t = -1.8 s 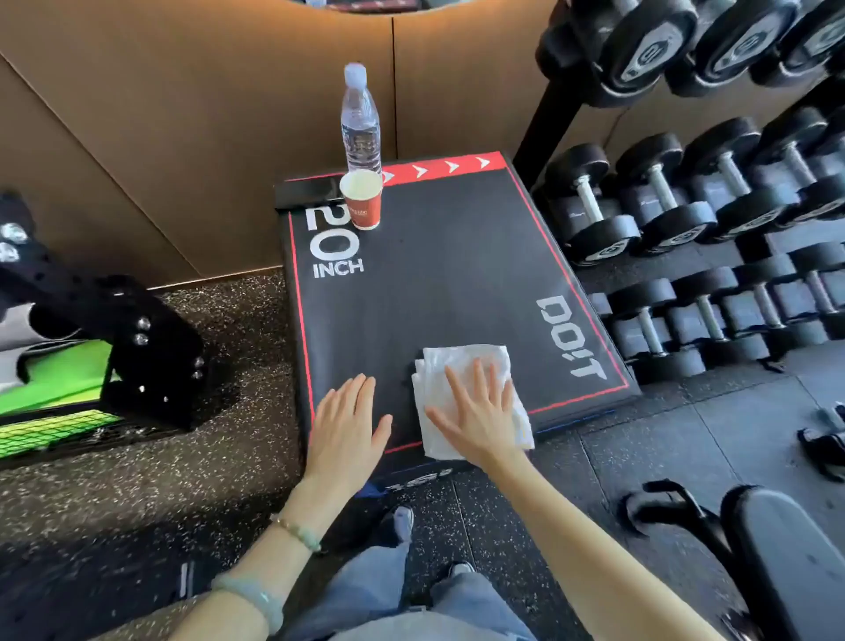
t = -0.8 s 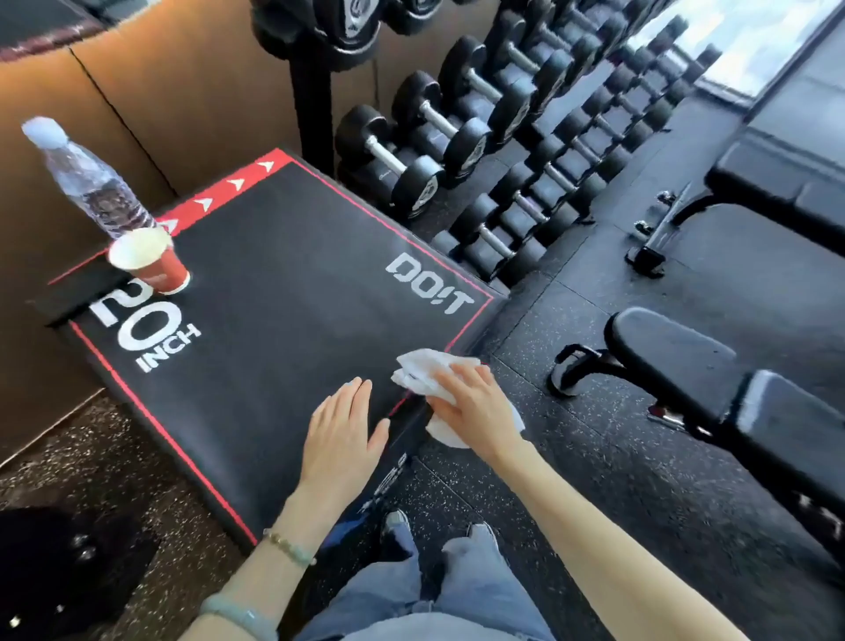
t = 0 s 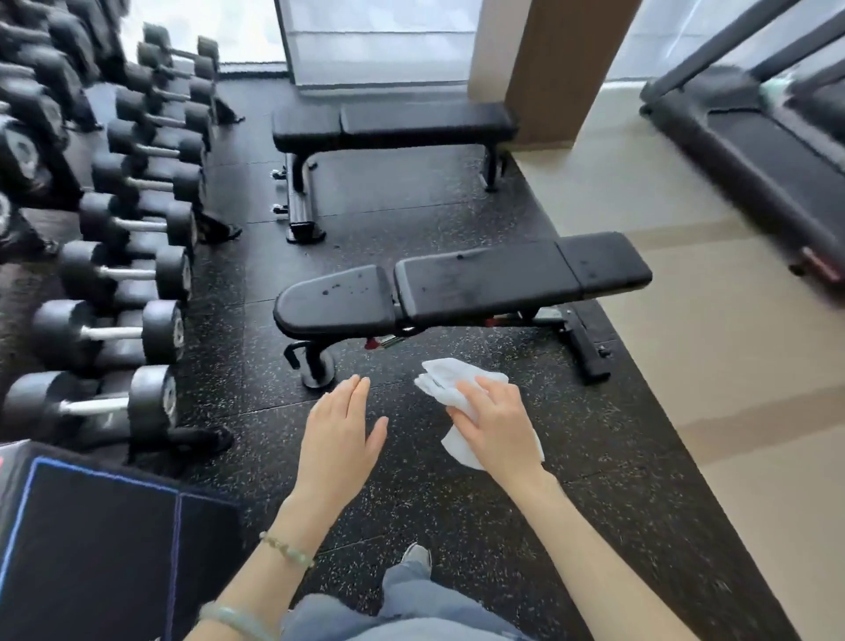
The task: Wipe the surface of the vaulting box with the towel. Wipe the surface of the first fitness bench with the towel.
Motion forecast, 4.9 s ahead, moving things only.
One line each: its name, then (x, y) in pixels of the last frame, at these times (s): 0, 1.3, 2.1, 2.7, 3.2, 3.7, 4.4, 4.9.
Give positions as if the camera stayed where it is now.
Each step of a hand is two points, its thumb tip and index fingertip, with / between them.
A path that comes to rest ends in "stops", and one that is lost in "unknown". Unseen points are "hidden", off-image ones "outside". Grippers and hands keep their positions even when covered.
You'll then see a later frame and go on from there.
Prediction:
white towel: (478, 410) (721, 261) (737, 209) (650, 234) (624, 244) (633, 263) (631, 260) (611, 237)
left hand: (380, 424)/(361, 387) (664, 238)/(643, 231) (692, 209)/(665, 207) (623, 244)/(611, 231) (610, 258)/(595, 249) stops
right hand: (455, 407)/(462, 391) (712, 252)/(712, 250) (731, 208)/(726, 203) (643, 234)/(641, 230) (616, 243)/(610, 239) (628, 266)/(622, 257) (627, 262)/(621, 256) (605, 237)/(599, 232)

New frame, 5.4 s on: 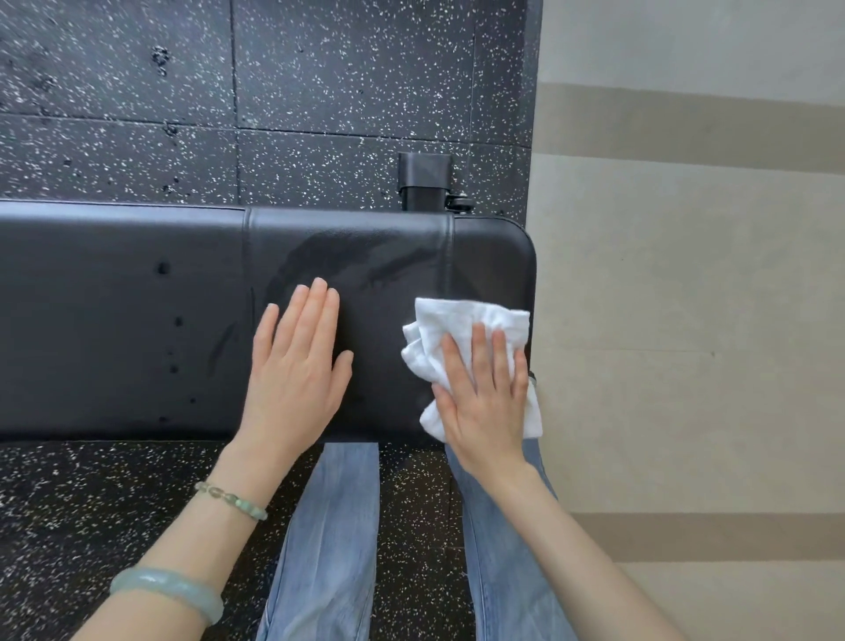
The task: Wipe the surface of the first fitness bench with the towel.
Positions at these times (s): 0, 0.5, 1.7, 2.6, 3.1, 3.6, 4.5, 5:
white towel: (471, 369) (428, 262) (413, 380) (413, 391) (240, 376) (310, 369) (279, 348) (209, 249)
left hand: (339, 348)/(323, 291) (282, 355)/(236, 293) (203, 426)/(130, 345) (205, 446)/(124, 342) (198, 452)/(112, 363) stops
right hand: (442, 374)/(451, 331) (398, 264)/(410, 225) (385, 386)/(395, 344) (376, 391)/(393, 342) (205, 388)/(188, 344) (264, 374)/(270, 320) (242, 358)/(227, 315) (160, 271)/(147, 211)

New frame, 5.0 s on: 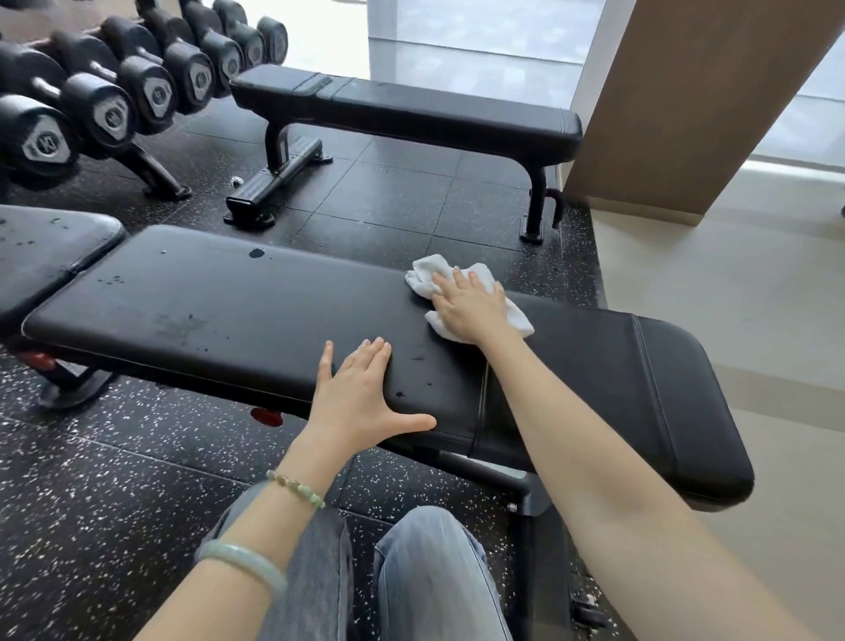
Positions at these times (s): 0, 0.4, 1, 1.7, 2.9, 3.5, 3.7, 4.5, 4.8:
white towel: (466, 300) (455, 384) (428, 349) (397, 360) (469, 405) (449, 405) (401, 354) (388, 345) (433, 292)
left hand: (437, 419)/(388, 334) (408, 427)/(370, 336) (362, 420)/(340, 341) (366, 422)/(337, 343) (370, 422)/(336, 343) (363, 417)/(335, 344) (344, 399)/(314, 342) (308, 396)/(275, 342) (306, 388)/(278, 333)
right hand: (432, 303)/(438, 274) (425, 381)/(413, 347) (397, 349)/(397, 322) (361, 361)/(364, 331) (446, 408)/(440, 375) (421, 410)/(419, 385) (375, 353)/(368, 324) (364, 355)/(360, 323) (406, 286)/(408, 270)

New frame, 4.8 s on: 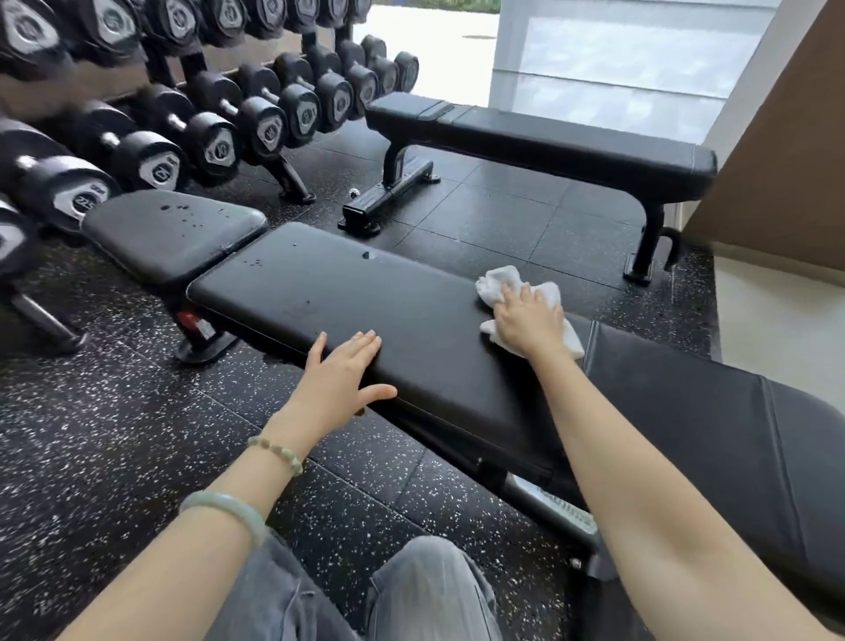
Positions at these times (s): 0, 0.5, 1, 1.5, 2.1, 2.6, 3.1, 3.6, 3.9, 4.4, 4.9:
white towel: (528, 315) (475, 354) (421, 293) (408, 335) (287, 270) (310, 243) (263, 259) (396, 286) (405, 271) (333, 279) (294, 235)
left hand: (394, 384)/(377, 329) (394, 382)/(377, 329) (381, 377)/(378, 326) (248, 333)/(241, 299) (216, 305)/(228, 282) (212, 300)/(227, 283) (213, 299)/(227, 282) (215, 299)/(231, 285) (234, 321)/(232, 285) (221, 309)/(232, 287) (228, 319)/(233, 288)
right hand: (502, 305)/(505, 289) (449, 358)/(446, 336) (386, 304)/(396, 283) (380, 326)/(392, 299) (270, 270)/(274, 248) (290, 234)/(303, 224) (251, 260)/(249, 242) (380, 276)/(395, 260) (380, 263)/(397, 258) (316, 278)/(321, 257) (270, 237)/(275, 224)

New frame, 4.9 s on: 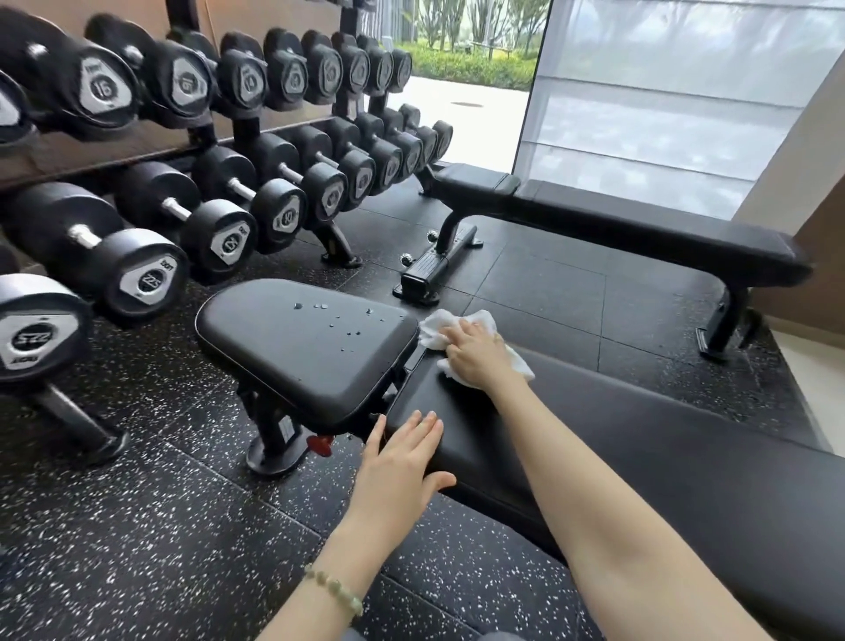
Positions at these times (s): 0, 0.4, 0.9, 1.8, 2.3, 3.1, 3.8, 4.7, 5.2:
white towel: (471, 348) (457, 362) (532, 448) (712, 533) (621, 464) (666, 518) (593, 481) (334, 366) (349, 352)
left hand: (450, 481)/(438, 430) (449, 488)/(436, 432) (415, 468)/(394, 422) (493, 473)/(465, 439) (539, 500)/(477, 454) (537, 499)/(489, 434) (458, 482)/(439, 433) (276, 362)/(285, 339) (280, 364)/(287, 342)
right hand: (446, 350)/(442, 331) (431, 369)/(430, 352) (509, 446)/(492, 412) (692, 527)/(665, 471) (595, 465)/(586, 426) (647, 518)/(620, 470) (568, 475)/(559, 427) (314, 361)/(323, 337) (333, 343)/(349, 323)

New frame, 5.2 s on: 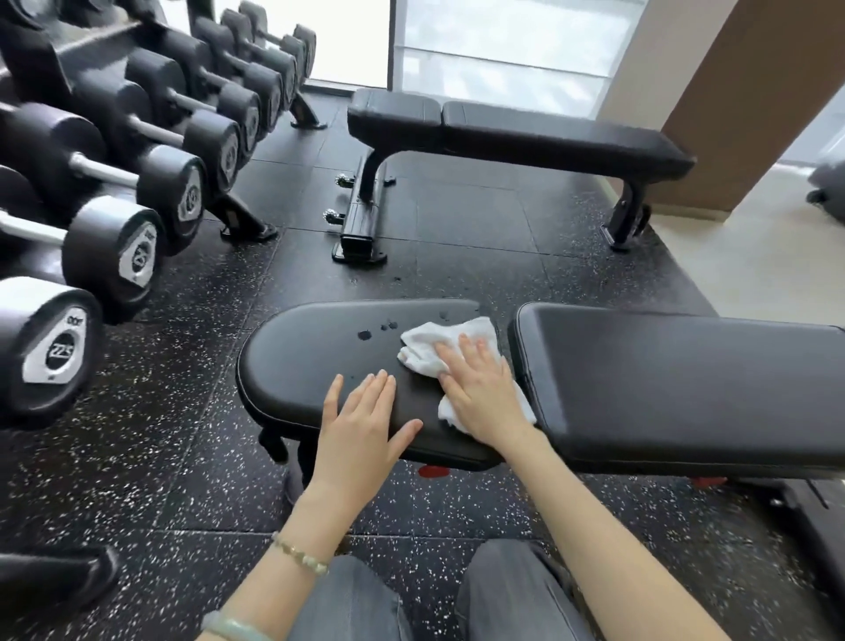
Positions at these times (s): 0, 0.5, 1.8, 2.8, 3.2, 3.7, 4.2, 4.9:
white towel: (463, 373) (459, 357) (379, 335) (456, 386) (373, 320) (355, 391) (317, 373) (474, 400)
left hand: (411, 417)/(382, 384) (412, 419)/(381, 386) (392, 430)/(363, 403) (369, 439)/(339, 405) (310, 456)/(259, 395) (297, 447)/(259, 401) (282, 448)/(253, 395) (365, 448)/(308, 412)
right hand: (445, 369)/(440, 339) (438, 358)/(432, 327) (356, 344)/(337, 320) (435, 394)/(421, 358) (346, 332)/(337, 299) (335, 405)/(308, 379) (288, 387)/(268, 359) (462, 407)/(444, 372)

